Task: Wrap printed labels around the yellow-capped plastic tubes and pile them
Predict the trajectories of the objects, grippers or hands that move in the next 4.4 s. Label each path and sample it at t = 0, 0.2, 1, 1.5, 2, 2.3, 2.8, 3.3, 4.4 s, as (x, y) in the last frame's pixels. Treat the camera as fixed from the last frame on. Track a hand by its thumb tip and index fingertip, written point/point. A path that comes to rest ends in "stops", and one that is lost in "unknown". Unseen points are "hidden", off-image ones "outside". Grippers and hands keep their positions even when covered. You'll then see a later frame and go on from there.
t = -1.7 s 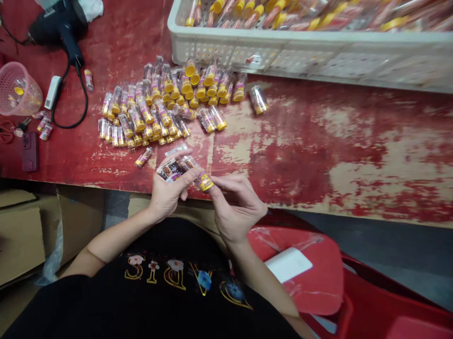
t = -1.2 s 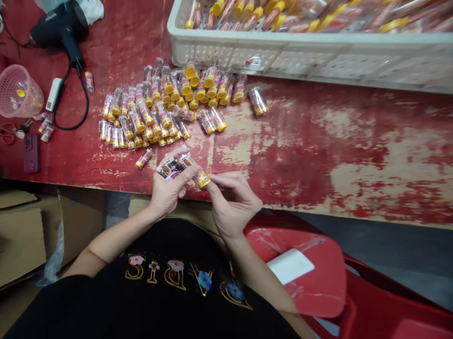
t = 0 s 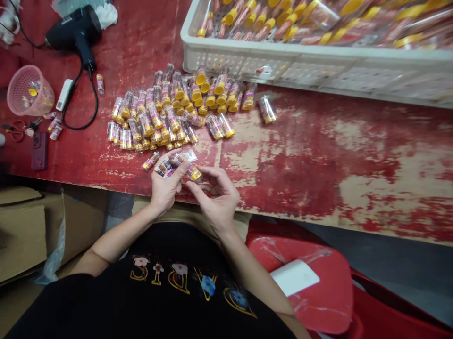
bunch of printed labels: (167, 167) (160, 165) (166, 167) (182, 167) (182, 167) (183, 169) (184, 174) hidden (195, 172)
yellow-capped clear tube: (190, 169) (192, 152) hidden hidden hidden hidden hidden hidden hidden
yellow-capped clear tube: (226, 125) (226, 125) (226, 125) (226, 125) (226, 125) (226, 125) (226, 125) (226, 125) (234, 178)
left hand: (189, 162)/(181, 151) (172, 153)/(172, 146) (169, 155)/(171, 151) (194, 156)/(191, 159) (190, 157)/(187, 157) (189, 154)/(189, 158) (203, 162)/(200, 164) unknown
right hand: (190, 183)/(198, 171) (194, 163)/(201, 154) (230, 126)/(228, 123) (199, 163)/(196, 168) (209, 161)/(205, 165) (210, 163)/(208, 169) (220, 165)/(217, 168) (230, 154)/(223, 159) (237, 192)/(250, 176)

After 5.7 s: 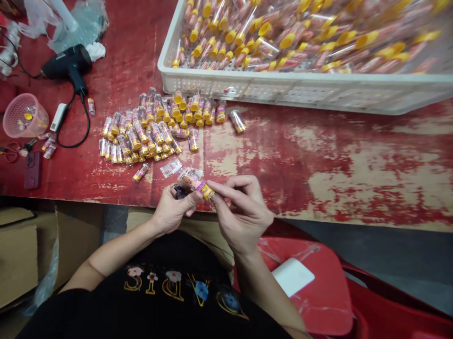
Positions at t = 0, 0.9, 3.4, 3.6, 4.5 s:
bunch of printed labels: (181, 189) (161, 181) (173, 174) (177, 176) hidden
yellow-capped clear tube: (201, 186) (193, 139) hidden hidden hidden
left hand: (205, 192)/(195, 199) (175, 175)/(176, 175) (190, 168)/(181, 176) (192, 168)/(184, 176) unknown
right hand: (212, 192)/(210, 180) (196, 175)/(199, 175) (266, 65)/(275, 54) (207, 146)/(207, 133) (205, 168)/(202, 167)

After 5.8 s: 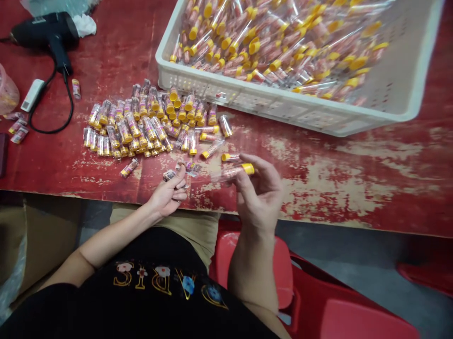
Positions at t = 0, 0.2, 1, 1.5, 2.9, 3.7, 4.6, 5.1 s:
bunch of printed labels: (171, 176) (175, 179) (179, 184) (178, 189) (165, 176) (159, 178) (163, 177) (164, 177)
yellow-capped clear tube: (236, 171) (233, 181) (205, 185) (201, 185) (197, 144) stops
yellow-capped clear tube: (212, 150) (212, 150) (212, 150) (212, 150) (220, 156) (211, 172) (207, 177) (216, 175)
printed label sleeve: hidden hidden hidden hidden hidden (186, 170) (179, 188) (189, 175)
left hand: (191, 168)/(179, 180) (196, 172)/(185, 183) (207, 185)/(196, 191) (206, 192)/(194, 197) (175, 178)/(181, 163) (170, 169)/(169, 172) (185, 178)/(177, 181) (184, 173)/(176, 178)
right hand: (235, 171)/(240, 155) (229, 184)/(239, 169) (214, 199)/(214, 185) (210, 195)/(213, 190) (212, 159)/(207, 151) (192, 170)/(193, 171) (183, 179)/(184, 171) (194, 167)/(196, 170)

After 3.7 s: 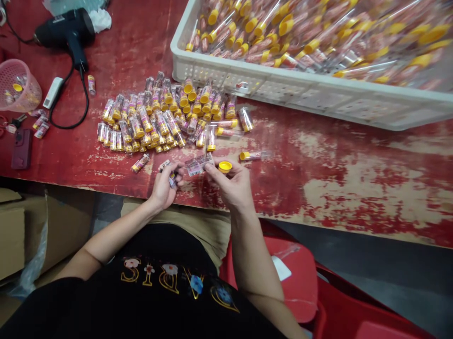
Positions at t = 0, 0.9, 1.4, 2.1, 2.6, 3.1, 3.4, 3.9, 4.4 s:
bunch of printed labels: (169, 173) (174, 172) (174, 172) (175, 177) (175, 176) (176, 171) (183, 176) (179, 177) (179, 174)
yellow-capped clear tube: (225, 168) (220, 172) (231, 171) (248, 173) (242, 173) (209, 182) (209, 181) (205, 180) (203, 177)
printed label sleeve: (198, 166) (190, 183) (201, 171) (203, 176) (203, 176) (187, 161) (198, 166) (200, 176) (199, 176)
left hand: (181, 164)/(180, 168) (197, 174)/(188, 176) (195, 168)/(187, 174) (192, 174)/(187, 183) (191, 174)/(190, 180) (200, 172)/(196, 177) (208, 182)/(198, 182) (205, 176)/(207, 178) (202, 172)/(204, 177)
right hand: (205, 166)/(206, 167) (194, 174)/(196, 166) (207, 162)/(209, 165) (266, 171)/(249, 150) (256, 173)/(250, 155) (220, 195)/(219, 177) (214, 192)/(213, 175) (214, 186)/(215, 180) (211, 184)/(214, 178)

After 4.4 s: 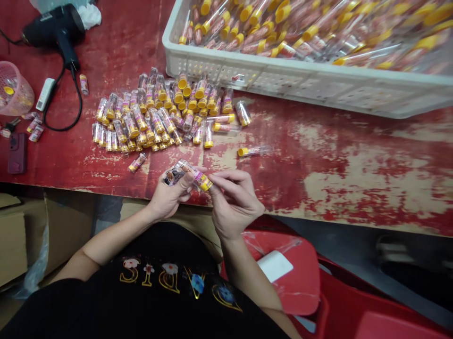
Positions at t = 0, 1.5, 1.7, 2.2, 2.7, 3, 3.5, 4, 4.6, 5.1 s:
bunch of printed labels: (174, 174) (177, 175) (180, 170) (168, 170) (170, 170) (172, 172) (171, 167) (176, 168) (170, 163) (173, 167)
yellow-capped clear tube: (197, 177) (181, 117) stops
yellow-capped clear tube: (251, 152) (251, 152) (251, 152) (251, 152) (251, 152) (251, 152) (226, 175) (222, 167) (225, 169) (210, 173)
printed label sleeve: hidden (207, 166) (203, 168) (199, 175) (195, 165) (193, 167) (187, 162) (189, 165) (187, 154) (187, 153)
left hand: (197, 172)/(201, 177) (187, 159)/(195, 165) (202, 168)/(195, 168) (194, 171)/(189, 163) (194, 165)/(185, 169) (198, 165)/(186, 170) (187, 154)/(182, 156) (190, 152)/(186, 164) (190, 144)/(187, 154) (197, 156)/(187, 165)
right hand: (208, 183)/(210, 177) (215, 158)/(213, 161) (208, 167)/(204, 164) (223, 176)/(221, 160) (193, 176)/(199, 169) (203, 172)/(200, 164) (234, 175)/(239, 160) (231, 167)/(235, 150) (231, 173)/(239, 155) (224, 186)/(225, 173)

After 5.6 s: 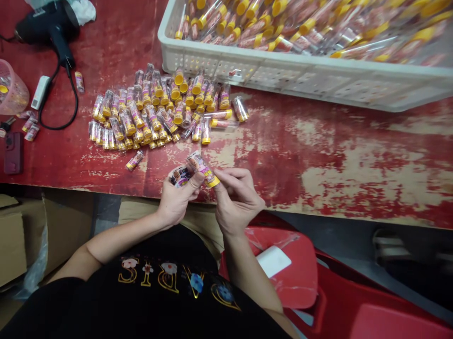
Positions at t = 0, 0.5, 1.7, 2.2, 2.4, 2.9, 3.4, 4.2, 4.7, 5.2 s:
bunch of printed labels: (179, 175) (179, 173) (155, 166) (166, 161) (167, 162) (166, 164) (162, 165) (174, 163) (180, 163) (174, 162)
yellow-capped clear tube: (205, 131) (205, 131) (205, 131) (205, 131) (207, 137) (207, 139) (207, 139) (230, 182) (220, 185) (207, 175)
printed label sleeve: hidden hidden hidden hidden hidden (184, 172) (185, 166) (201, 169) (201, 161) (194, 158)
left hand: (207, 173)/(196, 176) (206, 171)/(194, 176) (161, 155)/(164, 154) (183, 158)/(177, 160) (185, 157)/(178, 159) (186, 160)/(181, 164) (182, 157)/(173, 167) (195, 157)/(184, 166) (207, 167)/(197, 166) (199, 164)/(191, 160)
right hand: (213, 179)/(217, 171) (213, 176)/(213, 169) (236, 106)/(229, 100) (200, 140)/(206, 136) (202, 152)/(209, 144) (188, 168)/(191, 166) (201, 150)/(219, 134) (235, 193)/(239, 181) (224, 201)/(233, 185) (214, 196)/(220, 184)

